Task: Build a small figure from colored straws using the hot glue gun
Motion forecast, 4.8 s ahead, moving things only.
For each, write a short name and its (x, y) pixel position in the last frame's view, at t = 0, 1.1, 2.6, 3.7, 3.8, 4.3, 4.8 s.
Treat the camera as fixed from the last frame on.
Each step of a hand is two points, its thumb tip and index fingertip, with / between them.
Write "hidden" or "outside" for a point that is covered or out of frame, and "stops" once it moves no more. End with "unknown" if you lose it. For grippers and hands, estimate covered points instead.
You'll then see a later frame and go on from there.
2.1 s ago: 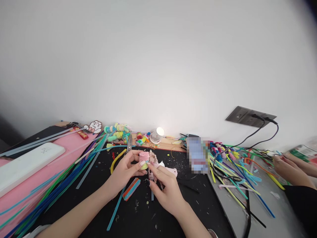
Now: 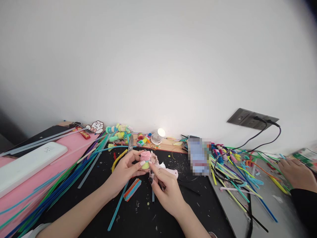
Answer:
left hand: (145, 161)/(145, 157) (145, 159)/(146, 150) (145, 161)/(145, 151) stops

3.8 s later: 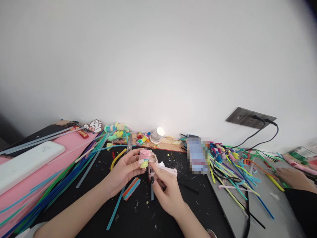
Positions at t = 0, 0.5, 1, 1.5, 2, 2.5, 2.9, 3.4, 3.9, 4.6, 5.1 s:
pink and yellow coiled pipe-cleaner figure: (145, 159) (145, 159) (144, 159) (145, 157) (144, 154) (137, 150) (129, 144) (132, 147) (135, 151) (137, 157) (137, 157)
striped bundle of short pipe cleaners: (131, 188) (131, 188) (131, 188) (131, 188) (131, 188) (131, 188) (131, 188) (131, 188) (131, 191) (149, 171) (154, 168)
left hand: (144, 160)/(144, 150) (144, 160)/(145, 151) (144, 160)/(144, 152) (145, 159)/(145, 152) (143, 156)/(144, 147) (140, 154)/(134, 142) (131, 145)/(126, 140) (135, 148)/(128, 140) (137, 155)/(132, 142) (139, 164)/(137, 147) (116, 149)/(119, 148)
right hand: (154, 179)/(147, 163) (152, 181)/(146, 162) (152, 183)/(146, 161) (152, 182)/(145, 163) (164, 171)/(158, 167) (165, 167)/(165, 172) (166, 164)/(163, 163) (163, 169)/(156, 166) (143, 187)/(132, 185) (156, 176)/(151, 170) (159, 172)/(156, 166)

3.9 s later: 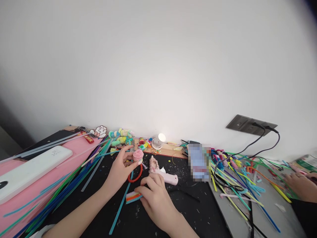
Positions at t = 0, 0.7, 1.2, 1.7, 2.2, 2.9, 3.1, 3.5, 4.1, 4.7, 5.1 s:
striped bundle of short pipe cleaners: (133, 196) (151, 177) (155, 174) (155, 172) (150, 177) (142, 187) stops
long light blue pipe cleaner: hidden hidden hidden (95, 156) (112, 152) (131, 175) (133, 174) (151, 173) (178, 203) (197, 191) (192, 190)
left hand: (139, 160)/(134, 148) (141, 169)/(139, 153) (119, 154)/(122, 154) (118, 153)/(121, 154) (122, 149)/(128, 142) (144, 172)/(145, 175) (144, 174)/(149, 176) (128, 153)/(130, 151) (134, 158)/(134, 163) (133, 158)/(131, 164) (134, 157)/(129, 167)
right hand: (144, 193)/(134, 191) (157, 182)/(152, 175) (160, 178)/(157, 172) (159, 178)/(157, 172) (154, 181)/(150, 175) (150, 183)/(150, 169) (158, 172)/(155, 179) (181, 164)/(181, 169) (178, 163)/(176, 166) (177, 165)/(175, 161) (174, 165)/(173, 159)

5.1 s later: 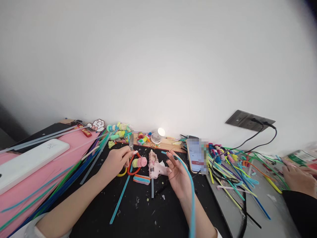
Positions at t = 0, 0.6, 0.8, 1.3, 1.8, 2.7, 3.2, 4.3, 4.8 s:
pink and yellow coiled pipe-cleaner figure: (140, 162) (141, 158) (129, 144) (121, 140) (118, 142) stops
long light blue pipe cleaner: (191, 182) (196, 175) (200, 179) (196, 177) (197, 178) (196, 178) (182, 175) (185, 157) (200, 170)
left hand: (134, 150)/(129, 160) (138, 159)/(140, 147) (130, 147)/(126, 136) (122, 146)/(119, 134) (117, 146)/(117, 141) (137, 153)/(143, 151) (147, 162)/(149, 160) (152, 195)/(141, 195) (147, 168)/(147, 170)
right hand: (174, 158)/(173, 153) (176, 156)/(172, 156) (176, 156)/(172, 157) (175, 156)/(171, 158) (174, 157)/(170, 158) (170, 159)/(165, 161) (165, 163)/(158, 157) (162, 164)/(162, 181) (164, 161)/(162, 173)

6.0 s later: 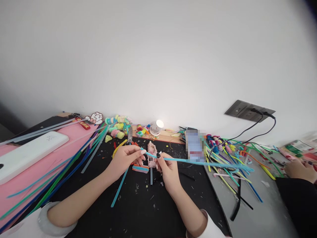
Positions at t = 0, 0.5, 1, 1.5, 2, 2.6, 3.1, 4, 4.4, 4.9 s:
long light blue pipe cleaner: (196, 163) (190, 180) (191, 163) (197, 170) (198, 173) (190, 169) (174, 155) (163, 145) (158, 140) (157, 138)
left hand: (146, 150)/(144, 158) (145, 148)/(139, 156) (150, 187)/(140, 188) (149, 156)/(146, 161) (146, 149)/(145, 157) (144, 156)/(142, 164) (149, 158)/(142, 166) (149, 161)/(146, 167) (148, 155)/(144, 162) (147, 152)/(143, 159)
right hand: (158, 154)/(155, 165) (154, 157)/(150, 166) (156, 157)/(158, 174) (164, 152)/(161, 163) (163, 152)/(160, 161) (160, 154)/(157, 163) (163, 152)/(159, 161) (173, 147)/(173, 147) (190, 149)/(200, 141) (190, 148)/(199, 143)

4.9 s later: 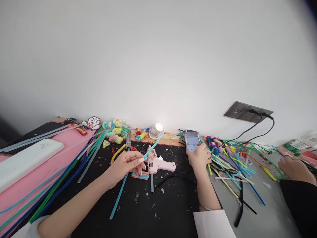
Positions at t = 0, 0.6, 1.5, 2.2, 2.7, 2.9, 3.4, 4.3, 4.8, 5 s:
pink hot glue gun: (158, 164) (158, 164) (165, 154) (164, 155) (164, 155) (164, 155) (165, 155) (154, 160) stops
long light blue pipe cleaner: (157, 143) (154, 140) (147, 132) (152, 137) (151, 136) (151, 135) (148, 133) (165, 145) (166, 161) (165, 163)
left hand: (147, 159)/(143, 166) (144, 154)/(142, 160) (136, 148)/(136, 153) (139, 152)/(139, 157) (138, 151)/(138, 156) (138, 151)/(138, 156) (136, 150)/(137, 155) (144, 159)/(143, 167) (143, 156)/(142, 164) (143, 155)/(142, 163)
right hand: (190, 151)/(199, 146) (184, 146)/(182, 147) (162, 161)/(161, 160) (160, 161)/(158, 161) (160, 161)/(159, 162) (160, 161)/(157, 162) (163, 161)/(159, 157) (164, 157)/(156, 151) (161, 160)/(154, 157) (159, 162)/(151, 159)

